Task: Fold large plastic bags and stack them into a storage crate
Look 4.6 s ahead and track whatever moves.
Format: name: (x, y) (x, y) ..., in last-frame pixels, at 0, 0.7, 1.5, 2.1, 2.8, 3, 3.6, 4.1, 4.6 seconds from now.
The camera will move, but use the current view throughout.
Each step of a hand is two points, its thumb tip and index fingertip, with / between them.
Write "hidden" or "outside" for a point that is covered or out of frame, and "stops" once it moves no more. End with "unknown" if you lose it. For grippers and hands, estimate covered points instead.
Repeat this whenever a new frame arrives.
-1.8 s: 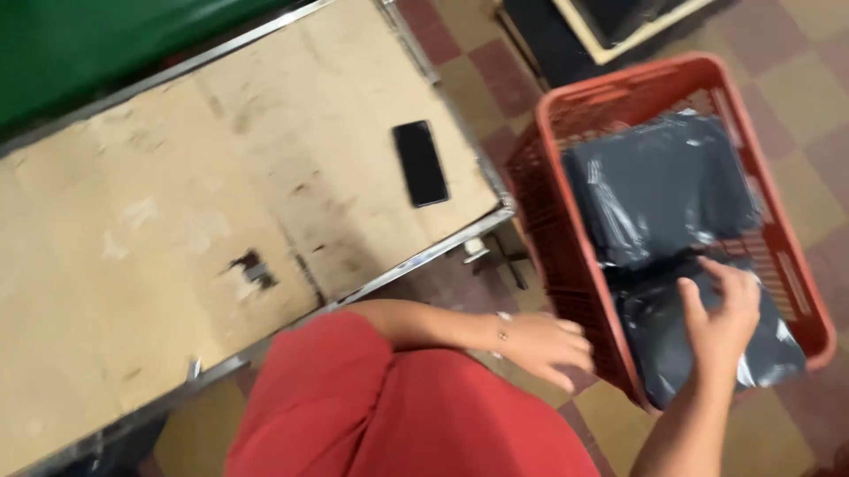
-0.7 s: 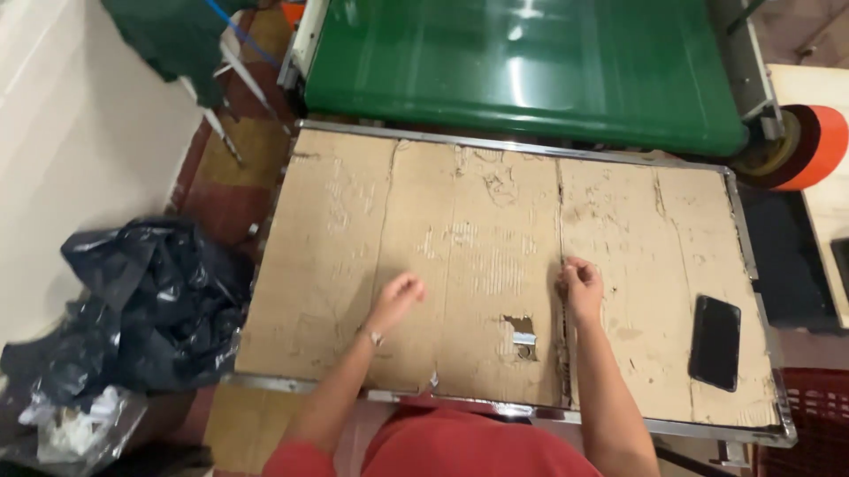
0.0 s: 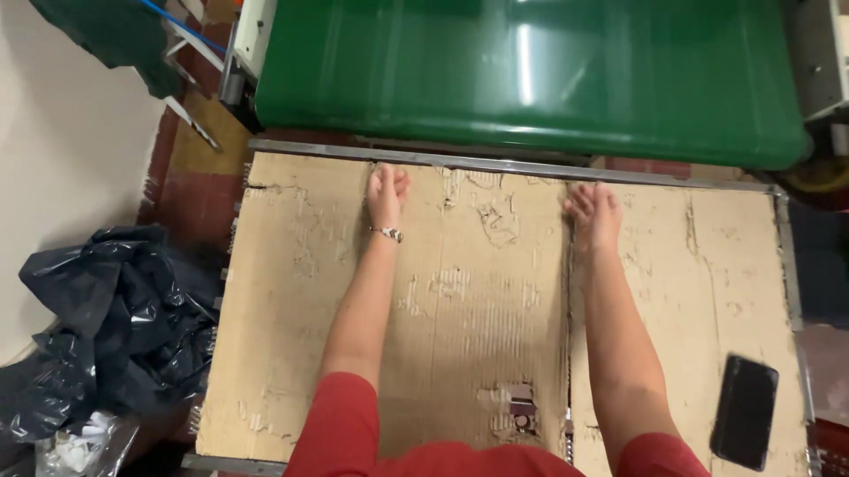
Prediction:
black plastic bag: hidden (391, 125) (373, 379) (405, 270) (391, 301) (388, 295) (397, 372) (399, 374) (390, 391)
black plastic bag: hidden (624, 142) (623, 232) stops
left hand: (386, 163)/(393, 171) (355, 213)/(360, 215) (289, 353)/(259, 287) (298, 374)/(292, 380) (443, 352)/(432, 310) (430, 320)/(422, 293) (290, 310)/(293, 300) (367, 361)/(341, 324) outside
right hand: (601, 183)/(596, 184) (610, 261)/(606, 265) (500, 434)/(505, 421) (489, 362)/(511, 334) (453, 219)/(473, 168) (448, 212)/(460, 187) (477, 421)/(469, 404) (430, 362)/(439, 319) outside/(357, 468)

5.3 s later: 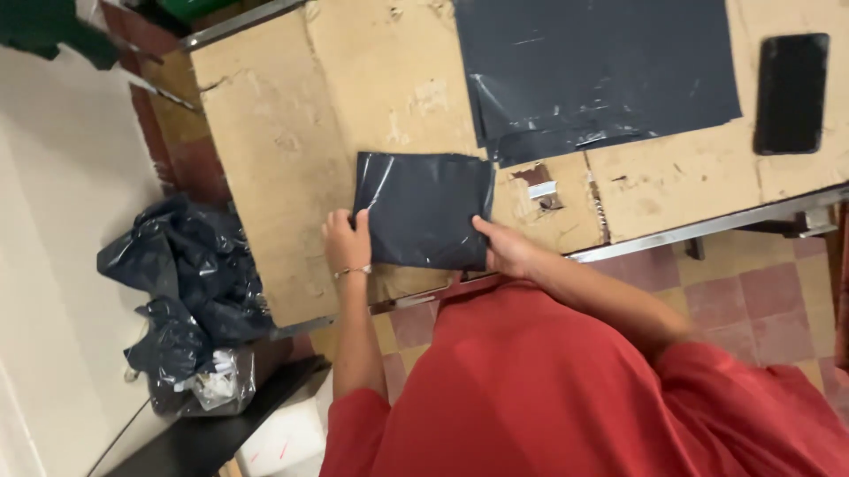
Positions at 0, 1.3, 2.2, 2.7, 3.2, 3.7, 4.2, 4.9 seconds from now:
black plastic bag: (422, 209) (362, 202) stops
black plastic bag: (597, 69) (604, 12) (674, 110) (565, 23) outside (605, 22) (576, 79) (599, 84)
left hand: (364, 211)/(349, 217) (570, 179)/(562, 120) (512, 256)/(524, 244) (443, 31)/(434, 30) (554, 10)/outside outside (473, 77)/(437, 58) (564, 203)/(552, 205)
right hand: (464, 214)/(462, 222) (701, 23)/(710, 9) outside outside outside outside (696, 118)/(683, 107) (567, 184)/(561, 146)

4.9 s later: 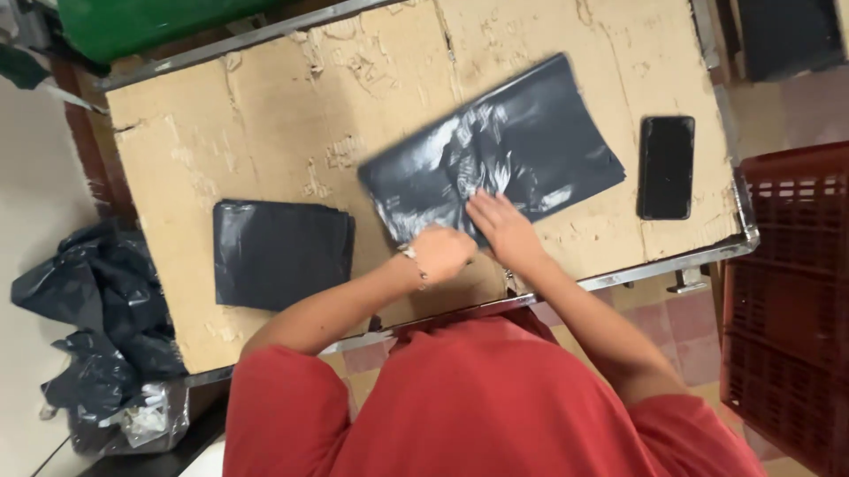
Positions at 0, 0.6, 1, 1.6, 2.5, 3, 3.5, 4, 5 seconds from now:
black plastic bag: (494, 152) (540, 168) (548, 181) (237, 280) (293, 303) outside outside outside outside
left hand: (472, 255)/(461, 257) (472, 144)/(459, 159) (529, 140)/(508, 127) (216, 245)/(197, 254) (269, 262)/(250, 257) outside outside outside (580, 368)/(573, 365)
right hand: (473, 239)/(466, 204) (577, 226)/(567, 229) (586, 219)/(573, 217) (338, 265)/(345, 266) (323, 308)/(328, 244) (817, 424)/(812, 417) outside outside (718, 346)/(710, 349)

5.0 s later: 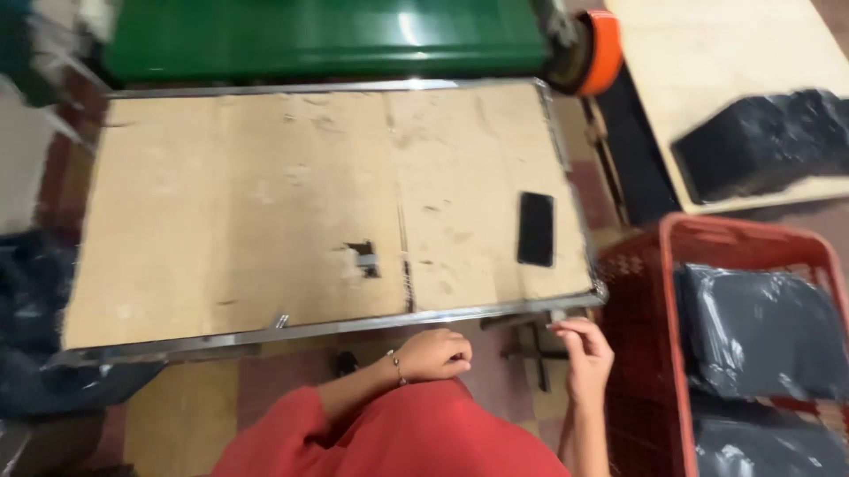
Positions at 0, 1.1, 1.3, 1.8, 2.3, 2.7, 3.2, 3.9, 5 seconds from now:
black plastic bag: hidden hidden hidden hidden hidden hidden outside (184, 125) (207, 202)
left hand: (466, 366)/(461, 365) (236, 232)/(230, 234) (232, 233)/(225, 238) (230, 231)/(224, 238) (231, 218)/(232, 223) (242, 112)/(247, 123) (220, 76)/(238, 85) (173, 218)/(183, 233) (245, 284)/(249, 286)
right hand: (565, 329)/(559, 330) (391, 229)/(407, 214) (393, 230)/(409, 215) (394, 229)/(409, 215) (409, 205)/(420, 200) (404, 111)/(405, 113) (419, 63)/(409, 68) (340, 212)/(309, 226) (289, 244)/(301, 219)

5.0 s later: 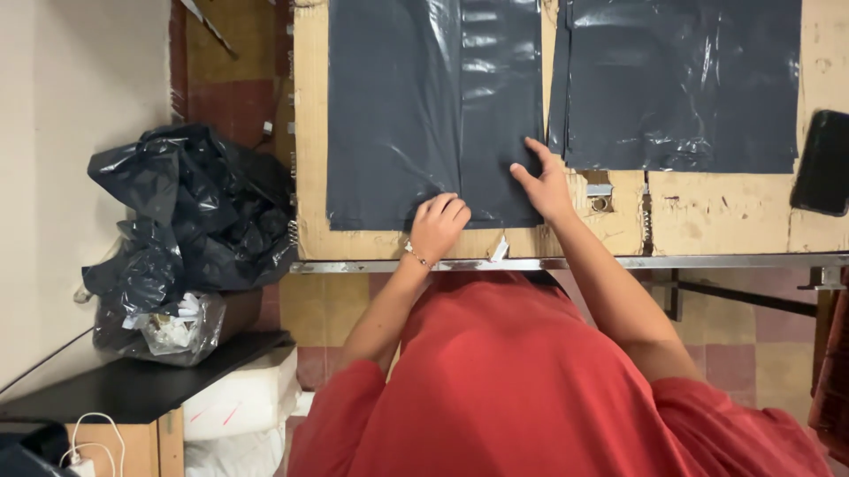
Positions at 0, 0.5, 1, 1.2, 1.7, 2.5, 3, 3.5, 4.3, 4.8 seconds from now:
black plastic bag: (435, 113) (461, 118) (473, 119) (447, 83) (457, 79) (459, 125) (464, 145) (481, 186) (490, 166) (439, 155)
black plastic bag: (682, 86) (682, 86) (682, 86) (682, 86) (682, 86) (682, 86) (682, 86) (682, 86) (682, 86) (661, 68)
left hand: (463, 210)/(465, 212) (353, 235)/(354, 225) (270, 144)/(271, 161) outside/(270, 22) (355, 70)/(346, 69) (338, 88)/(380, 79) (408, 205)/(394, 183) (459, 195)/(463, 200) (437, 133)/(426, 131) (641, 136)/(631, 94)
right hand: (513, 167)/(527, 137) (562, 170)/(549, 147) (671, 150)/(667, 137) outside/(585, 0) outside (532, 88)/(531, 86) (519, 203)/(511, 165) (481, 254)/(471, 247) (621, 174)/(615, 167) (744, 93)/(808, 78)

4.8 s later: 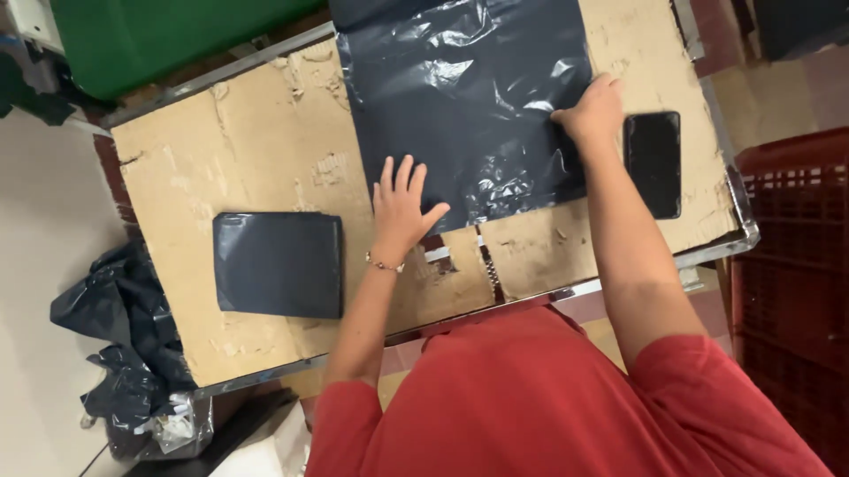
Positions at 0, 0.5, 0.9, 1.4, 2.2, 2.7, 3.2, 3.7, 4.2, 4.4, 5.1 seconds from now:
black plastic bag: (471, 106) (470, 101) (455, 72) (499, 293) (455, 124) (448, 110) (470, 166) (469, 173) (521, 190) (530, 175) (523, 199)
left hand: (441, 203)/(417, 167) (403, 178)/(380, 157) (462, 230)/(423, 178) (393, 466)/(395, 474) (346, 94)/(345, 104) (487, 138)/(469, 99) (304, 118)/(343, 108) (425, 245)/(400, 212) (504, 196)/(501, 211) (465, 146)/(480, 168) (448, 241)/(425, 228)
right hand: (549, 114)/(601, 85) (561, 98)/(575, 86) (552, 44)/(564, 1) (679, 321)/(687, 275) (521, 30)/(530, 21) (492, 3)/outside (568, 139)/(572, 136) (575, 202)/(556, 180) (525, 281)/(513, 269) (570, 234)/(561, 232) (533, 213)/(543, 191)

